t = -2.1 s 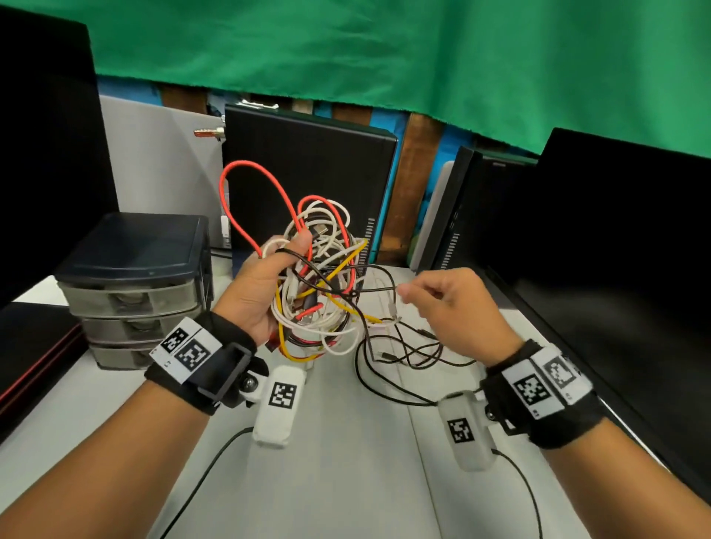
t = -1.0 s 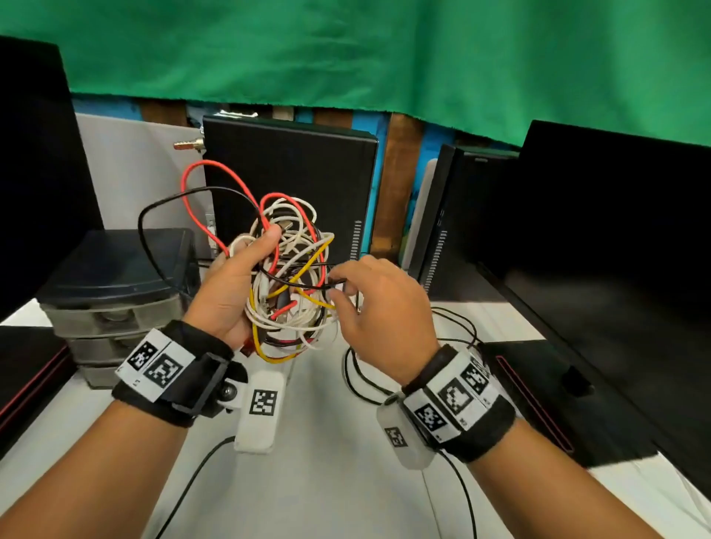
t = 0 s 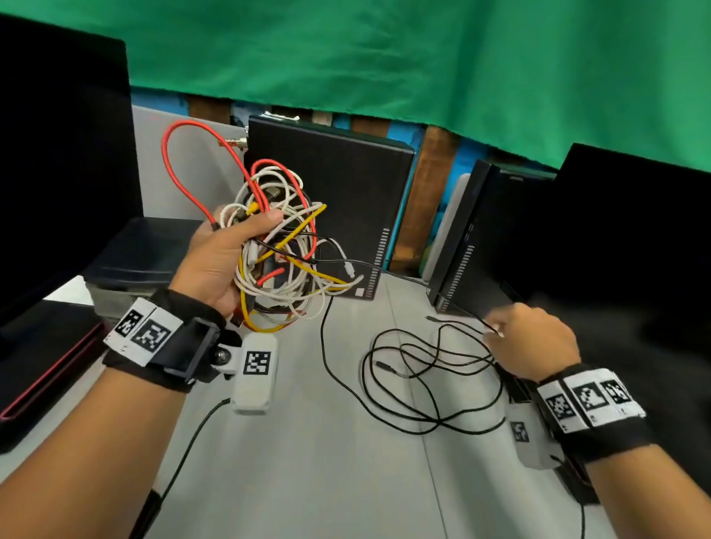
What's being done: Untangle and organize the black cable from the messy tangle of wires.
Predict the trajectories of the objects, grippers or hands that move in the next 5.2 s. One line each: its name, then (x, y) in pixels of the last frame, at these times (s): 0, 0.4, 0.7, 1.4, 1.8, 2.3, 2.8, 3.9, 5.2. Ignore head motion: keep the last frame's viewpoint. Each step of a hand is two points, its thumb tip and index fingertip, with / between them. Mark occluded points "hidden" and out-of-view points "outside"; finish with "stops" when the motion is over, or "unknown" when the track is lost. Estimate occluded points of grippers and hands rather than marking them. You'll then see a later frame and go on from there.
tangled bundle of white and yellow wires: (278, 250) (311, 268) (314, 266) (287, 258) (328, 275) (349, 296) (363, 295) (357, 314) (372, 335)
long black cable: (428, 378) (387, 385) (385, 376) (428, 378) (407, 380) (402, 387) (414, 376) (413, 410) (420, 421)
red cable: (244, 172) (289, 185) (291, 194) (264, 188) (304, 201) (333, 223) (363, 217) (345, 233) (365, 267)
left hand: (284, 215)/(276, 212) (320, 241)/(309, 226) (318, 252)/(304, 228) (292, 240)/(275, 222) (326, 254)/(320, 228) (354, 292)/(341, 259) (351, 294)/(356, 254) (336, 287)/(357, 266) (377, 326)/(369, 312)
right hand: (487, 326)/(486, 331) (351, 287)/(348, 301) (372, 282)/(378, 302) (467, 281)/(464, 295) (416, 284)/(411, 283) (412, 266)/(412, 284) (426, 278)/(414, 284) (409, 324)/(432, 338) (413, 339)/(435, 361)

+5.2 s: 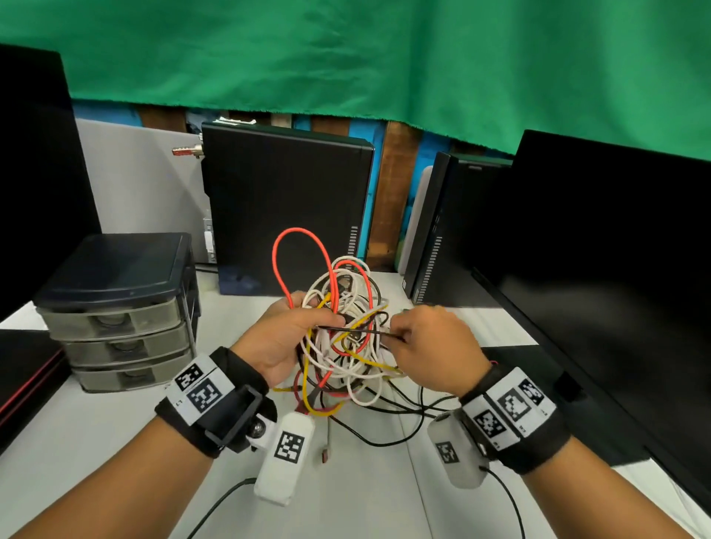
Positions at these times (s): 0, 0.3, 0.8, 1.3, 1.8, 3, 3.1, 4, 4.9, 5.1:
tangled bundle of white and yellow wires: (342, 333) (356, 359) (350, 359) (336, 321) (346, 330) (321, 301) (341, 316) (393, 403) (387, 420) (377, 384)
long black cable: (394, 413) (419, 407) (414, 398) (410, 397) (401, 411) (400, 384) (400, 384) (442, 335) (427, 356) (464, 369)
red cable: (330, 267) (348, 278) (348, 279) (322, 258) (339, 266) (310, 229) (330, 237) (416, 384) (425, 420) (413, 350)
left hand: (346, 324)/(339, 311) (356, 336)/(347, 319) (354, 330)/(346, 317) (334, 314)/(328, 295) (340, 306)/(347, 298) (314, 268)/(307, 270) (338, 281)/(338, 279) (405, 389)/(416, 374) (405, 411)/(409, 392) (383, 355)/(392, 341)
right hand: (383, 334)/(404, 353) (389, 378)/(418, 393) (411, 362)/(430, 368) (396, 302)/(384, 323) (368, 323)/(381, 332) (404, 323)/(411, 334) (401, 332)/(402, 338) (420, 370)/(410, 369) (465, 320)/(456, 328) (498, 318)/(490, 304)

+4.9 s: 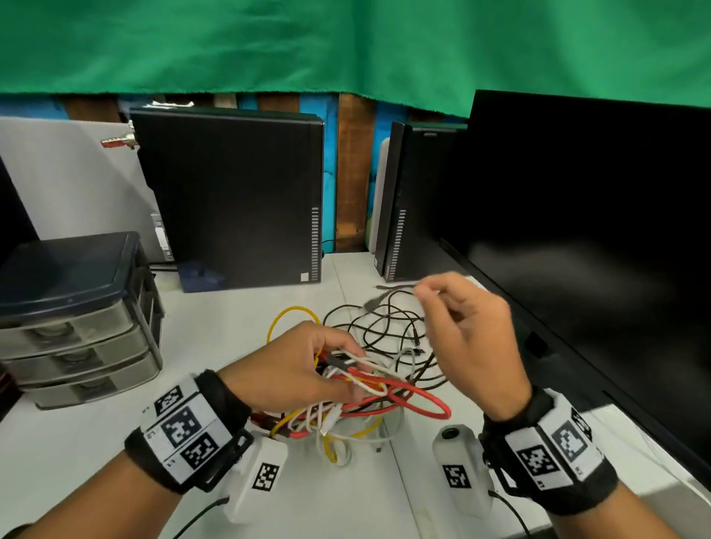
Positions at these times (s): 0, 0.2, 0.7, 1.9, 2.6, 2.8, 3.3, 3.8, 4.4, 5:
tangled bundle of white and yellow wires: (350, 400) (339, 365) (311, 327) (341, 334) (347, 349) (345, 347) (346, 354) (314, 338) (275, 324) (261, 283)
long black cable: (389, 331) (427, 339) (427, 339) (402, 352) (407, 349) (403, 348) (403, 309) (376, 338) (370, 345) (378, 351)
red cable: (389, 395) (373, 327) (327, 242) (372, 275) (375, 284) (371, 280) (348, 274) (296, 259) (245, 263) (209, 231)
left hand: (367, 388)/(371, 369) (343, 336)/(351, 320) (298, 288)/(306, 280) (324, 299)/(337, 284) (337, 366)/(363, 290) (344, 330)/(350, 287) (353, 321)/(341, 297) (304, 291)/(292, 281) (257, 286)/(248, 280) (243, 259)/(247, 255)
right hand: (420, 290)/(413, 299) (456, 285)/(447, 271) (398, 363)/(401, 356) (400, 317)/(397, 342) (386, 330)/(368, 329) (395, 314)/(388, 312) (357, 346)/(353, 360) (379, 332)/(360, 346) (448, 297)/(406, 326) (397, 339)/(430, 388)

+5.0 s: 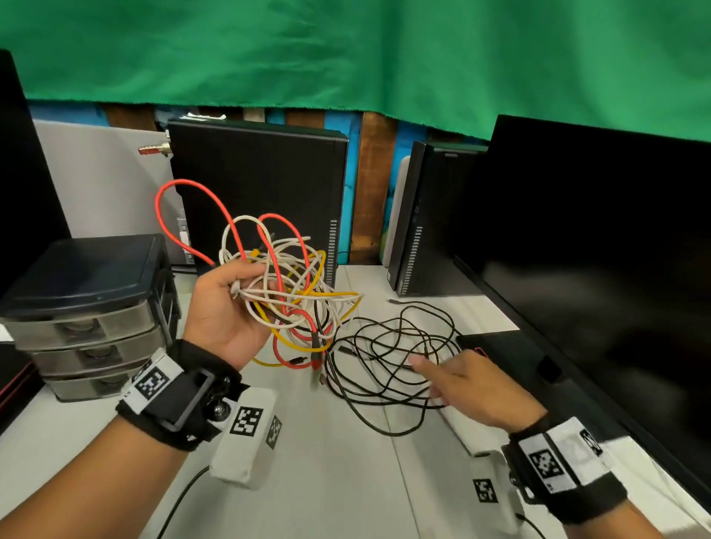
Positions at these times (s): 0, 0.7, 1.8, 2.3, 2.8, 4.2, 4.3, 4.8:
tangled bundle of white and yellow wires: (283, 291) (302, 298) (350, 358) (349, 376) (351, 385) (349, 408) (352, 408) (340, 376)
long black cable: (391, 365) (405, 355) (417, 380) (425, 332) (417, 350) (410, 359) (411, 359) (401, 369)
red cable: (239, 239) (239, 247) (313, 295) (326, 313) (367, 381) (377, 433) (384, 431) (364, 339)
left hand: (268, 266)/(273, 264) (284, 266)/(281, 273) (352, 300)/(364, 305) (355, 324)/(379, 326) (373, 378)/(390, 364) (351, 413)/(376, 342) (351, 408)/(377, 332) (342, 330)/(355, 324)
right hand: (411, 353)/(441, 405) (311, 442)/(304, 433) (410, 322)/(393, 318) (387, 365)/(386, 379) (459, 327)/(471, 328) (421, 335)/(407, 331) (409, 344)/(394, 342) (402, 331)/(396, 342)

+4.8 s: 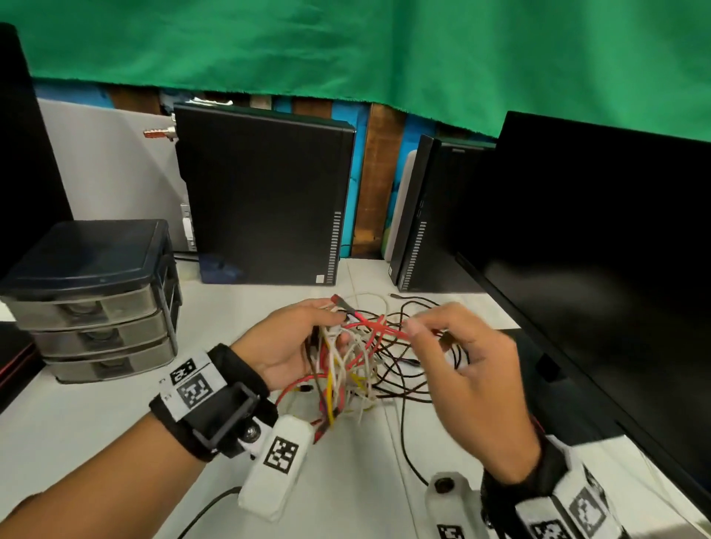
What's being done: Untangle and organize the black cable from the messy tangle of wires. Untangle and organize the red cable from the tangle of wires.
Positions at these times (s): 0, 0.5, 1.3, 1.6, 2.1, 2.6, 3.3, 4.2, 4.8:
tangled bundle of white and yellow wires: (342, 367) (365, 371) (284, 316) (226, 302) (237, 288) (239, 302) (270, 289) (283, 381) (275, 419)
long black cable: (405, 361) (422, 319) (397, 351) (395, 352) (382, 355) (362, 369) (363, 354) (398, 351) (398, 351)
red cable: (367, 331) (346, 401) (296, 278) (234, 263) (257, 254) (285, 260) (326, 280) (278, 337) (258, 370)
left hand: (345, 321)/(358, 316) (375, 325)/(363, 296) (282, 288)/(254, 254) (216, 279)/(218, 252) (224, 253)/(234, 241) (265, 264)/(250, 251) (280, 254)/(284, 244) (258, 299)/(270, 328) (215, 376)/(230, 392)
right hand: (408, 324)/(401, 334) (388, 342)/(390, 351) (531, 271)/(522, 264) (607, 259)/(595, 257) (399, 304)/(404, 295) (336, 230)/(330, 250) (346, 303)/(347, 299) (301, 362)/(306, 346) (332, 447)/(329, 418)

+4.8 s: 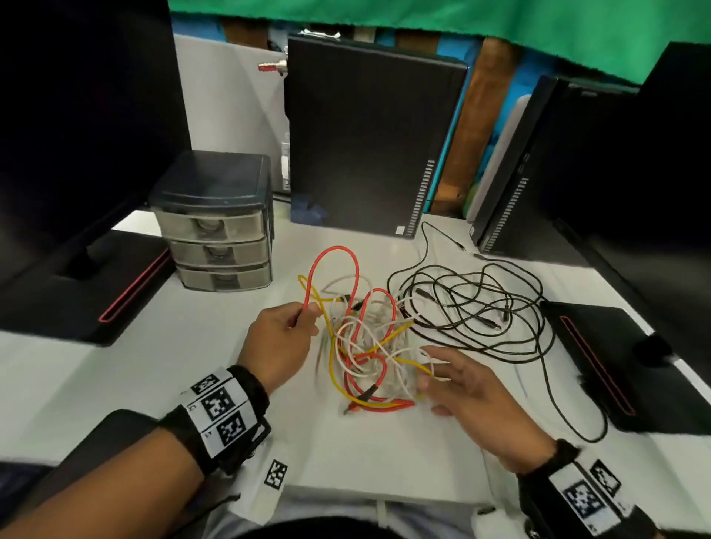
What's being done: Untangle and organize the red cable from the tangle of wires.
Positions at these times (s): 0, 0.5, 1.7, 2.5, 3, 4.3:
tangled bundle of white and yellow wires: (364, 345) (374, 346) (377, 357) (395, 340) (361, 370) (320, 304)
red cable: (350, 300) (378, 328) (368, 350) (405, 337) (377, 347) (500, 169)
left hand: (313, 299)/(324, 315) (385, 387)/(391, 368) (340, 291)/(355, 269) (367, 330)/(365, 321) (379, 322)/(379, 317) (311, 273)/(295, 262)
right hand: (416, 378)/(414, 353) (396, 407)/(396, 369) (379, 429)/(386, 373) (447, 329)/(450, 318) (377, 351)/(381, 333) (509, 14)/(501, 76)

